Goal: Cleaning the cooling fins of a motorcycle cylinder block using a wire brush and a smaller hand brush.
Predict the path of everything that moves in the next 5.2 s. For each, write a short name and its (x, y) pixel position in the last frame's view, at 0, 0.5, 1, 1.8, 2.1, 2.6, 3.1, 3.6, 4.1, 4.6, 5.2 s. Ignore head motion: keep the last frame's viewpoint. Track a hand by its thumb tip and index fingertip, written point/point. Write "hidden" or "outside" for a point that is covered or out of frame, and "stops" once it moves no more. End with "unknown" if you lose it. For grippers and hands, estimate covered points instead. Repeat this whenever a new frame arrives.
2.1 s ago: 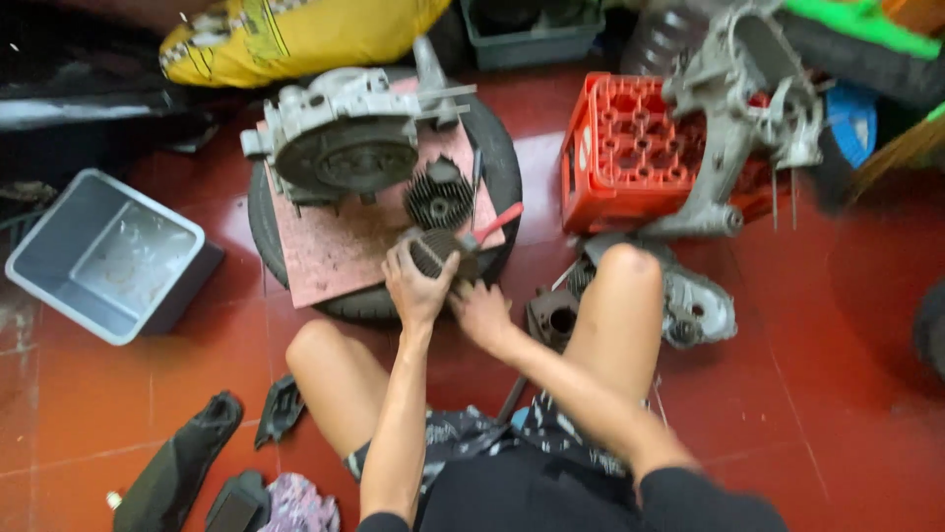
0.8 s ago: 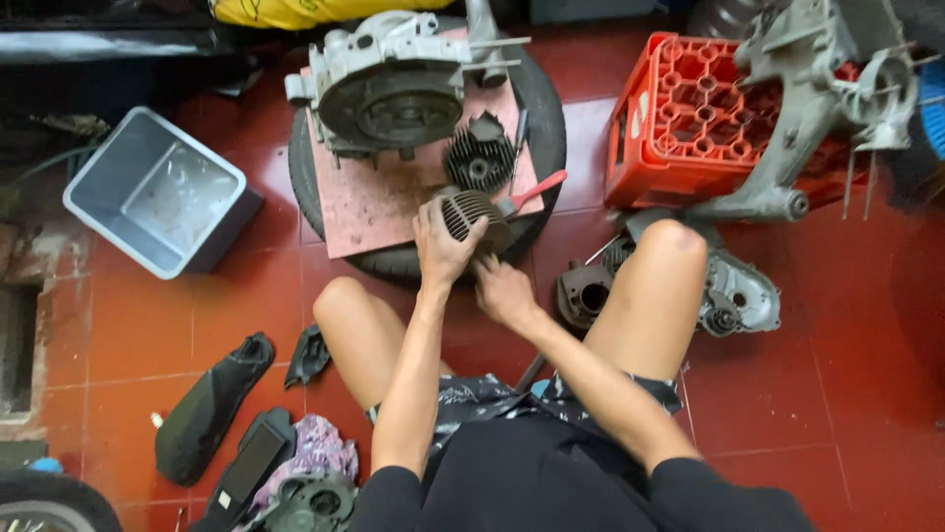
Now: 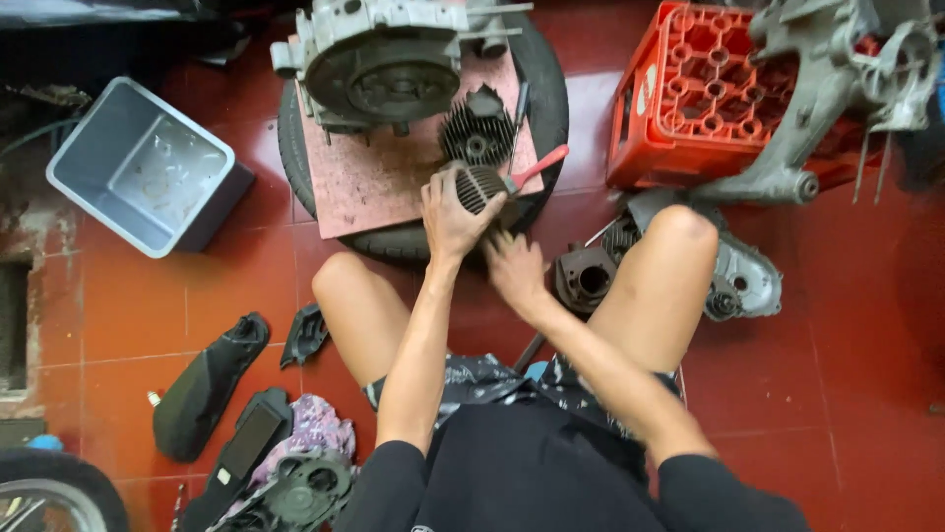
gray-brown abrasive sheet: (493, 239) (497, 234) (493, 240) (491, 239) (484, 249) (479, 270) (494, 266) (488, 261) (488, 271) (488, 238) (490, 234)
right hand: (494, 259)/(485, 241) (496, 259)/(490, 241) (487, 261)/(482, 241) (484, 259)/(478, 236) (481, 263)/(475, 240) (477, 242)/(474, 238) (492, 228)/(487, 231) (468, 240)/(471, 221) (464, 246)/(470, 220) (488, 257)/(478, 230) (490, 257)/(488, 237)

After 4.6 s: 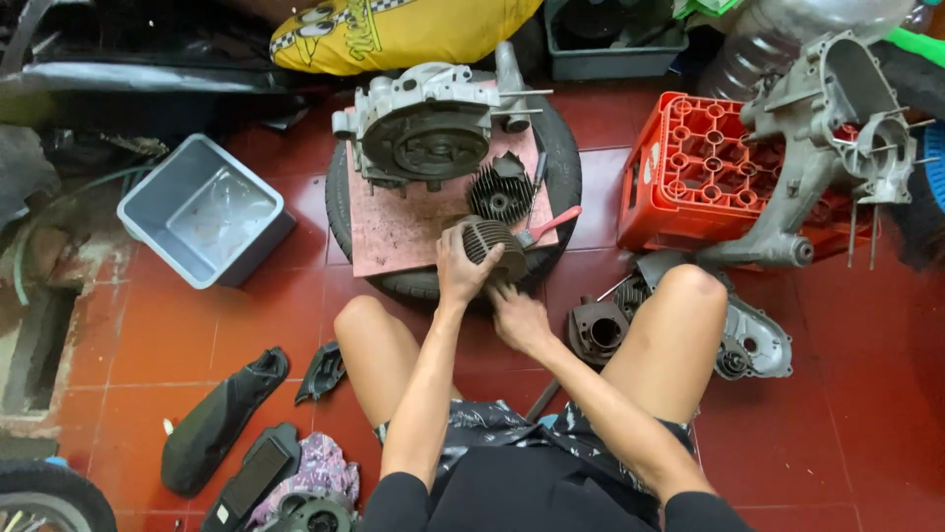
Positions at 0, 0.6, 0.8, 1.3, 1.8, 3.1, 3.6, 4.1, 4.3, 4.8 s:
gray-brown abrasive sheet: (496, 293) (498, 289) (500, 291) (494, 308) (497, 320) (489, 310) (487, 309) (493, 301) (490, 324) (483, 325)
right hand: (496, 310)/(487, 285) (498, 311)/(496, 292) (492, 309)/(494, 291) (486, 314)/(492, 290) (497, 347)/(492, 289) (480, 315)/(477, 297) (490, 319)/(484, 299) (498, 318)/(488, 300) (475, 310)/(477, 304) (477, 319)/(476, 298)

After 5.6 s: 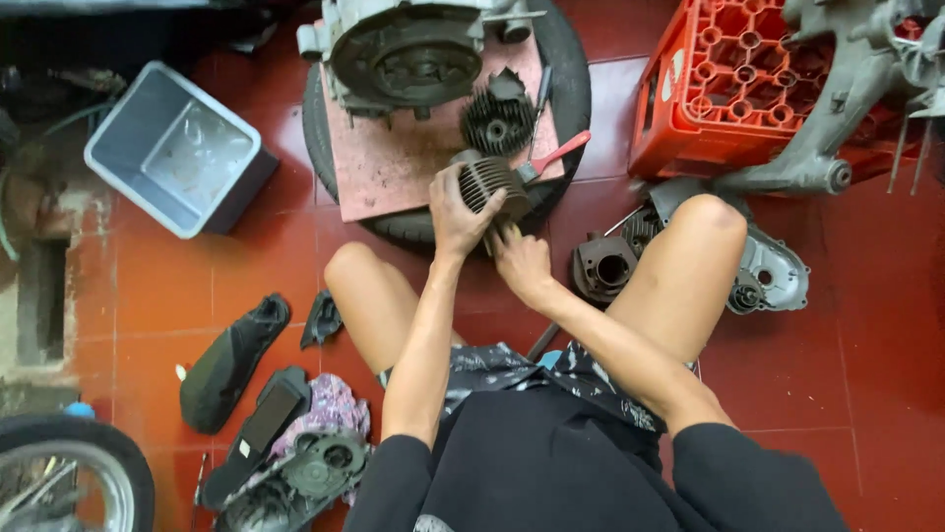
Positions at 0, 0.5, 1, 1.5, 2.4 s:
left hand: (506, 195)/(466, 165) (508, 196)/(466, 166) (509, 196)/(466, 163) (501, 190)/(462, 160) (479, 186)/(448, 162)
right hand: (503, 248)/(494, 237) (497, 257)/(490, 239) (488, 268)/(484, 239) (497, 246)/(487, 234) (528, 267)/(510, 235)

